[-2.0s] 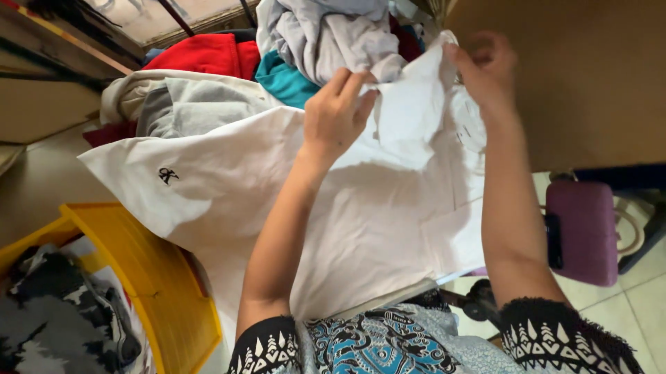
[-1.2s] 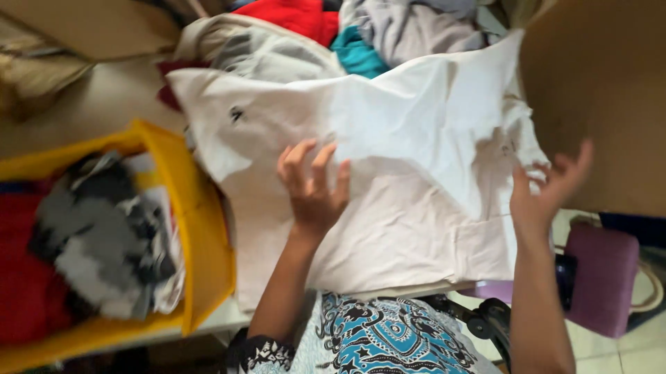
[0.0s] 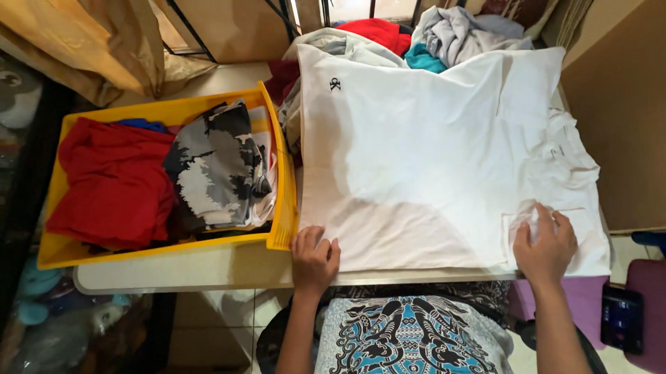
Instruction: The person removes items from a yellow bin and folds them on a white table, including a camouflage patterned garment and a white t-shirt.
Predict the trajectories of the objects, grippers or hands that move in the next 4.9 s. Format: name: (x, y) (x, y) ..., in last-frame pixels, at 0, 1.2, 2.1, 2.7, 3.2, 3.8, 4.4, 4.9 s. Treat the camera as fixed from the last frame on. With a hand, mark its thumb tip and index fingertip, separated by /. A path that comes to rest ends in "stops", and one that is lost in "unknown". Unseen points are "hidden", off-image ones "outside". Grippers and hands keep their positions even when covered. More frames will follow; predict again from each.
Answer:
white t-shirt: (437, 166) (438, 157) (442, 148) (439, 145) (439, 152) (442, 173) (451, 174) (455, 170)
left hand: (335, 242)/(327, 247) (329, 260)/(321, 256) (314, 257)/(309, 242) (312, 260)/(313, 245) (308, 257)/(305, 256) (310, 243)/(309, 237) (315, 234)/(312, 232) (306, 241)/(308, 240)
right hand: (523, 227)/(537, 210) (572, 251)/(594, 239) (592, 250)/(609, 254) (603, 253)/(597, 232) (612, 243)/(613, 236) (637, 266)/(641, 260) (631, 235)/(630, 232) (641, 217)/(642, 216)

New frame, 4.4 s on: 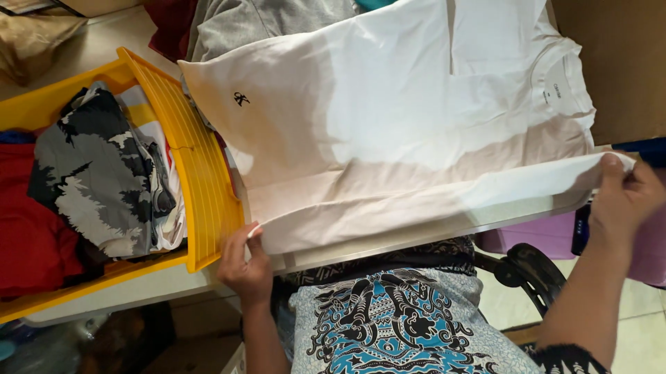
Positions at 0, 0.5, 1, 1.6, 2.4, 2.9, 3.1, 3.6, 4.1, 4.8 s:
white t-shirt: (401, 140) (401, 140) (399, 143) (411, 170) (396, 146) (389, 145) (387, 141) (407, 139) (400, 136) (406, 138)
left hand: (258, 229)/(255, 226) (250, 238)/(254, 234) (234, 269)/(234, 268) (228, 258)/(227, 255) (224, 201)/(202, 196) (276, 185)/(266, 172) (314, 174)/(313, 162) (362, 97)/(357, 95) (356, 95)/(355, 93) (354, 93)/(354, 85)
right hand: (606, 168)/(605, 164) (618, 154)/(620, 151) (637, 169)/(634, 167) (614, 160)/(612, 162) (606, 33)/(590, 35) (524, 85)/(528, 64) (480, 112)/(488, 83) (466, 120)/(479, 93) (486, 90)/(498, 65) (420, 74)/(431, 42)

